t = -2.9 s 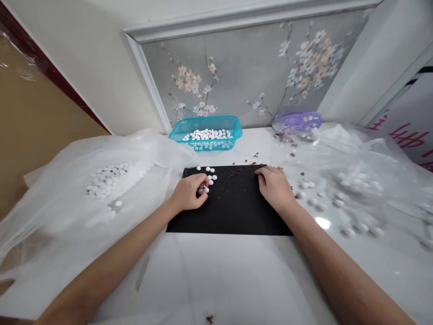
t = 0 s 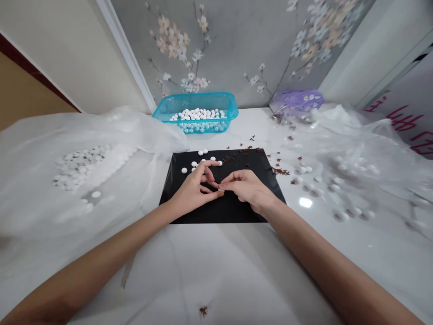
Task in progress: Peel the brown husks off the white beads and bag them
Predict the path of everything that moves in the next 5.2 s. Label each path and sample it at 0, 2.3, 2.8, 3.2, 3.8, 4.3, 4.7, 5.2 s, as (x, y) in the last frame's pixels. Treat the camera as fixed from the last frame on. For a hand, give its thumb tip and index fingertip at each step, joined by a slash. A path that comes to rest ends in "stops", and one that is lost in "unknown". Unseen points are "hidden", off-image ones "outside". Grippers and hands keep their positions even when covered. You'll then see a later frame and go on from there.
left hand: (223, 194)/(220, 166) (215, 189)/(222, 186) (203, 180)/(203, 173) (191, 174)/(195, 168) (218, 189)/(215, 182) (225, 195)/(226, 187) (223, 191)/(228, 191) (220, 187)/(227, 189)
right hand: (222, 189)/(223, 186) (296, 137)/(296, 141) (276, 168)/(277, 172) (271, 166)/(272, 169) (265, 169)/(262, 170) (238, 175)/(237, 175) (229, 182)/(227, 185) (225, 185)/(224, 184)

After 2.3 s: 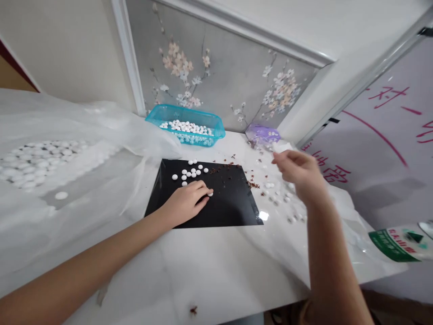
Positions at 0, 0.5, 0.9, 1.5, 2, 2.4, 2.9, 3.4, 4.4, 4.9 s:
left hand: (207, 197)/(212, 195) (195, 189)/(195, 182) (184, 183)/(188, 178) (213, 196)/(211, 190) (219, 201)/(218, 196) (218, 198)/(220, 199) (216, 194)/(219, 197) (214, 193)/(218, 195) (197, 182)/(197, 180) (168, 193)/(161, 197)
right hand: (270, 162)/(269, 164) (253, 183)/(253, 187) (250, 182)/(250, 184) (247, 183)/(244, 183) (229, 185)/(228, 186) (222, 191)/(220, 193) (218, 193)/(218, 192) (214, 196)/(216, 192) (259, 179)/(262, 179) (251, 182)/(250, 183)

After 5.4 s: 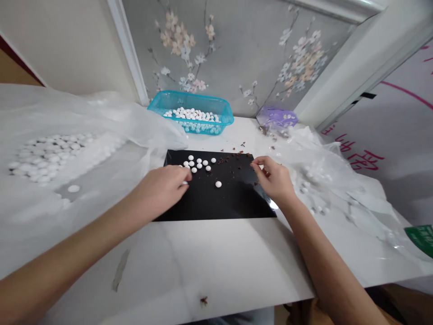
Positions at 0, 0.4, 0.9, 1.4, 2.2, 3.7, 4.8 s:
white bead: (185, 183) (215, 199) (215, 200) (213, 201) (211, 201) (211, 197) (209, 192)
left hand: (183, 186)/(187, 187) (217, 202)/(216, 186) (217, 204)/(215, 189) (217, 204)/(214, 193) (169, 151)/(173, 137) (181, 133)/(175, 134) (215, 182)/(211, 181)
right hand: (254, 166)/(254, 167) (226, 186)/(224, 187) (221, 197)/(218, 200) (222, 202)/(217, 205) (217, 203)/(217, 209) (217, 200)/(214, 200) (262, 164)/(256, 161)

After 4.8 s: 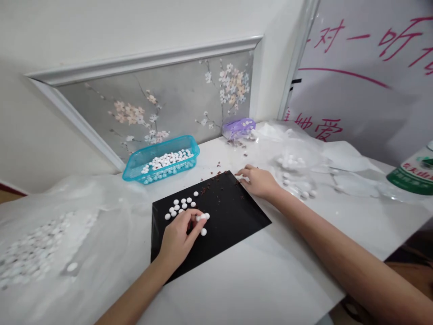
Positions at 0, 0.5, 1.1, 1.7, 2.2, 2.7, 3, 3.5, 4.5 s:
white bead: (204, 232) (219, 227) (214, 222) (213, 222) (214, 222) (214, 222) (214, 223) (216, 216) (215, 215)
white bead: (200, 218) (201, 223) (204, 230) stops
left hand: (204, 220)/(203, 219) (217, 230)/(218, 228) (214, 225)/(213, 224) (214, 225)/(212, 224) (214, 226)/(212, 225) (214, 225)/(213, 225) (214, 226)/(212, 223) (210, 223)/(215, 219) (216, 228)/(213, 226)
right hand: (244, 178)/(239, 177) (235, 179)/(234, 181) (216, 217)/(215, 220) (216, 226)/(213, 225) (216, 226)/(219, 229) (228, 187)/(226, 193) (245, 180)/(244, 182) (237, 182)/(233, 178) (212, 218)/(228, 209)

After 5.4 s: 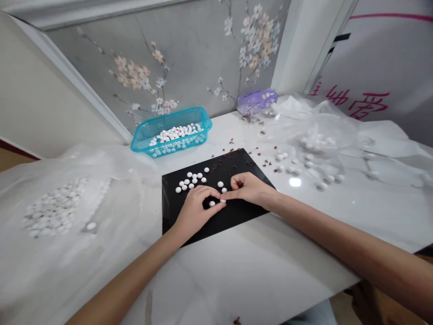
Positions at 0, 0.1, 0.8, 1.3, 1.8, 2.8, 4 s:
left hand: (225, 204)/(221, 201) (225, 204)/(222, 201) (223, 203)/(222, 201) (196, 186)/(202, 183) (197, 183)/(197, 175) (213, 197)/(212, 196) (215, 198)/(214, 197)
right hand: (219, 197)/(240, 189) (219, 198)/(241, 189) (234, 179)/(248, 177) (270, 163)/(264, 162) (260, 155)/(257, 156) (225, 182)/(224, 183) (224, 186)/(222, 188)

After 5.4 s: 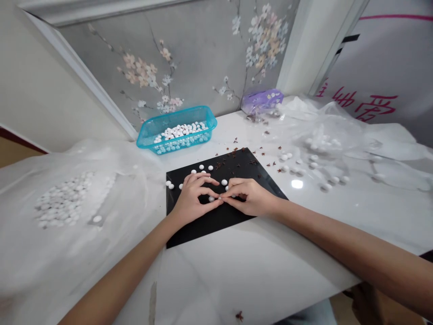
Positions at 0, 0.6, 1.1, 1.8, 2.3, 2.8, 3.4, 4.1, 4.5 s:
white bead: (221, 199) (220, 199) (221, 194) (222, 187) stops
white bead: hidden hidden hidden hidden hidden (169, 184) (177, 183) (219, 204) (225, 213)
left hand: (220, 200)/(218, 200) (221, 200)/(218, 201) (219, 200)/(217, 201) (190, 192)/(189, 187) (170, 200)/(172, 199) (168, 187)/(169, 186) (178, 185)/(175, 186) (217, 203)/(212, 214) (224, 213)/(215, 220)
right hand: (226, 199)/(221, 203) (226, 202)/(221, 207) (226, 202)/(225, 209) (283, 162)/(274, 161) (284, 171)/(278, 171) (282, 168)/(275, 166) (290, 174)/(283, 174) (285, 172)/(279, 171) (283, 172)/(280, 173)

